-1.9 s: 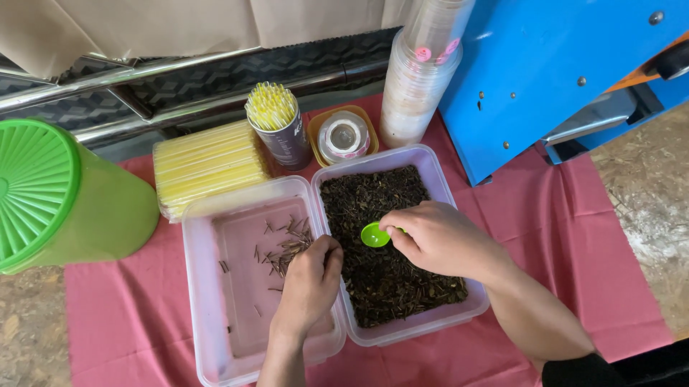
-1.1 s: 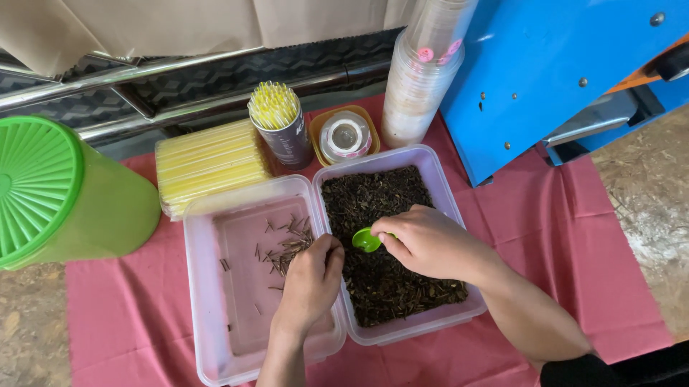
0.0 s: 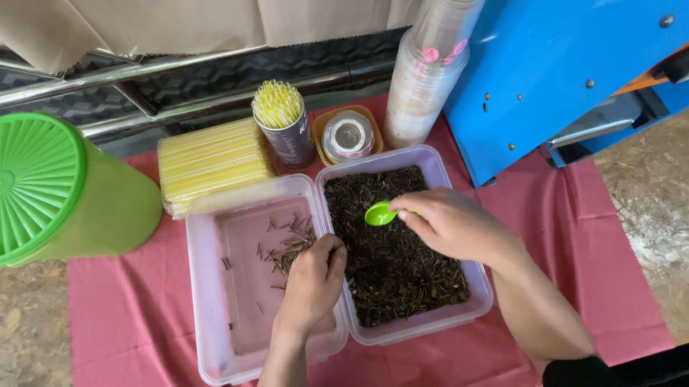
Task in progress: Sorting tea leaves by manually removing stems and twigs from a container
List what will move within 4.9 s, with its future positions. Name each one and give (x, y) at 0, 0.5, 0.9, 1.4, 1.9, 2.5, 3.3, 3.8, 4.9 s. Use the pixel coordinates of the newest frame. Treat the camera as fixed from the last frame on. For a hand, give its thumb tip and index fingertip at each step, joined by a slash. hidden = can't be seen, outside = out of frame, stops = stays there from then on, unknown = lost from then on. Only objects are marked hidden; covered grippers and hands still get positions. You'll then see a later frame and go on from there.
small green plastic spoon: (389, 212) (403, 203) (379, 195) (394, 196) (362, 199) (387, 211) (398, 214) (403, 212) (384, 228)
left hand: (341, 252)/(343, 258) (339, 253)/(343, 260) (341, 253)/(343, 259) (341, 252)/(342, 258) (340, 251)/(343, 260) (342, 251)/(343, 259) (341, 252)/(343, 259) (341, 250)/(344, 258) (328, 256)/(328, 265)
right hand: (400, 216)/(387, 210) (417, 203)/(403, 198) (398, 208)/(380, 196) (412, 201)/(399, 191) (382, 217)/(361, 200) (401, 211)/(387, 205) (407, 208)/(398, 207) (415, 194)/(404, 203) (398, 209)/(388, 220)

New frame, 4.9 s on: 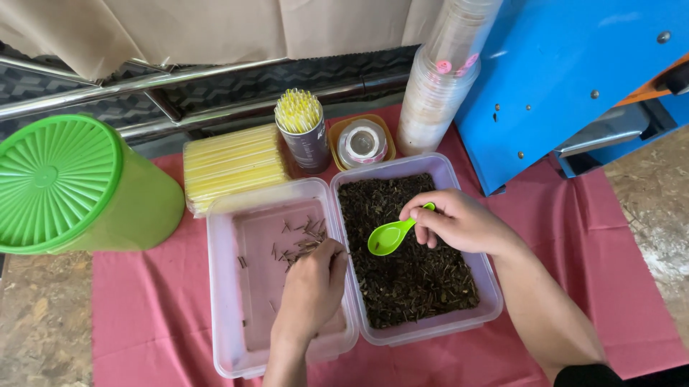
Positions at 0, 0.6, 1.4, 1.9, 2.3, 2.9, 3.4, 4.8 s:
small green plastic spoon: (397, 231) (395, 233) (389, 229) (395, 205) (395, 198) (403, 210) (415, 207) (431, 175)
short brown tea stem: (378, 245) (373, 248) (356, 246) (341, 239) hidden hidden hidden hidden
left hand: (342, 256)/(341, 265) (351, 252)/(349, 254) (355, 249)/(348, 263) (335, 245)/(345, 239) (318, 256)/(324, 250) (360, 275)/(356, 270) (362, 265)/(358, 270) (362, 266)/(353, 271)
right hand: (411, 213)/(401, 224) (412, 216)/(399, 225) (406, 220)/(392, 223) (414, 205)/(398, 202) (412, 208)/(395, 192) (419, 216)/(400, 205) (423, 213)/(409, 208) (436, 185)/(429, 171)

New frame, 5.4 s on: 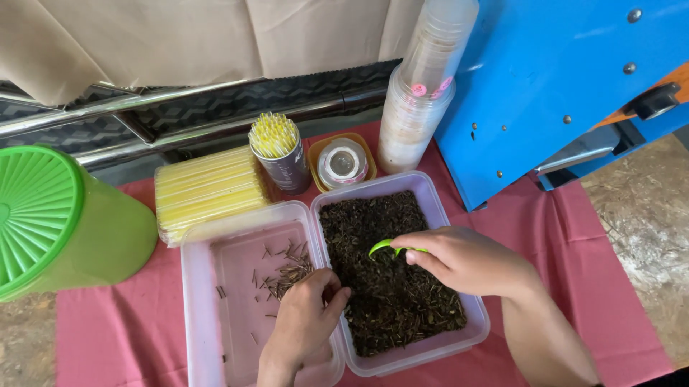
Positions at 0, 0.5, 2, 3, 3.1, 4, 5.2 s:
small green plastic spoon: (388, 244) (420, 223) (440, 292) (399, 224) (398, 222) (404, 234) (393, 245)
right hand: (409, 256)/(390, 244) (429, 224)/(423, 216) (421, 248)/(441, 266) (410, 223)/(398, 218) (411, 222)/(398, 216) (415, 220)/(406, 227) (402, 241)/(396, 245)

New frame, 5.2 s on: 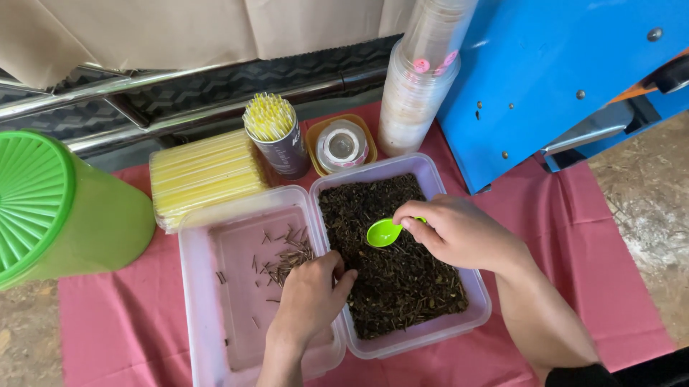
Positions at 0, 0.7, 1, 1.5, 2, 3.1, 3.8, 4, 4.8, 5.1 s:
small green plastic spoon: (393, 229) (391, 229) (386, 233) (386, 230) (374, 234) (379, 235) (372, 245) (372, 245) (401, 212) (403, 211)
left hand: (353, 274)/(338, 280) (351, 272)/(336, 280) (352, 272)/(338, 280) (351, 273)/(337, 279) (346, 276)/(348, 261) (356, 271)/(345, 265) (352, 264)/(336, 285) stops
right hand: (402, 224)/(397, 228) (404, 205)/(395, 219) (397, 211)/(391, 223) (399, 202)/(391, 217) (388, 219)/(377, 225) (394, 210)/(385, 224) (385, 224)/(376, 236) (384, 225)/(375, 237) (418, 212)/(401, 205) (416, 214)/(404, 206)

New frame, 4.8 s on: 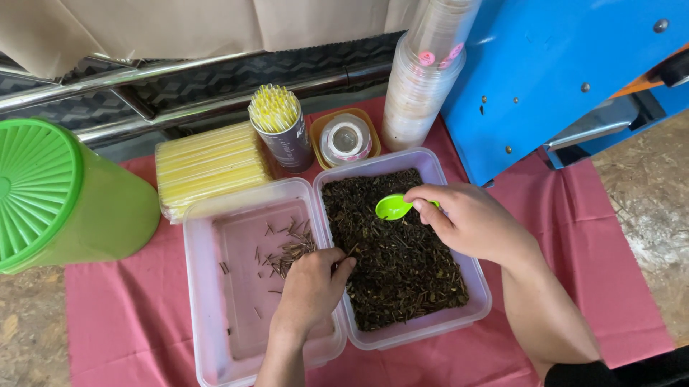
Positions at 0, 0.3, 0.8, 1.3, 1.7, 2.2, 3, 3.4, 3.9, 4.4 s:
small green plastic spoon: (404, 205) (406, 204) (399, 213) (401, 210) (399, 212) (398, 211) (400, 206) (398, 208) (398, 217) (398, 220)
long thin tea twig: (352, 250) (352, 250) (342, 246) (328, 250) (320, 235) (321, 250) (265, 252) hidden hidden hidden
left hand: (352, 261)/(342, 279) (352, 260)/(342, 280) (343, 259)/(331, 281) (328, 260)/(322, 281) (320, 244)/(316, 262) (320, 261)/(314, 280) (264, 263)/(253, 290) (302, 256)/(292, 275) (353, 257)/(342, 270) (352, 258)/(342, 272)
right hand: (421, 205)/(404, 199) (419, 207)/(407, 199) (408, 208)/(400, 204) (412, 205)/(402, 202) (410, 205)/(401, 205) (408, 204)/(399, 204) (415, 200)/(403, 199) (412, 202)/(401, 200) (406, 210)/(403, 211) (405, 209)/(402, 212)

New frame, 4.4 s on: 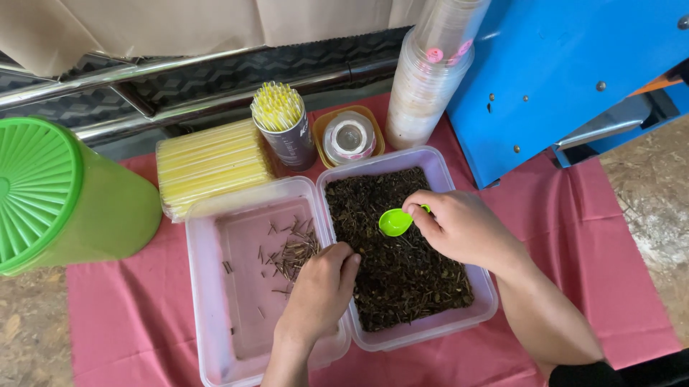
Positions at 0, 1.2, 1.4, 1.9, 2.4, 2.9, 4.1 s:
small green plastic spoon: (403, 219) (386, 243) (384, 243) (393, 218) (398, 197) stops
small dark tea stem: hidden (365, 257) (360, 254) (351, 250) stops
right hand: (410, 209)/(407, 212) (398, 225)/(387, 236) (397, 228)/(385, 237) (410, 207)/(397, 210) (418, 199)/(402, 191) stops

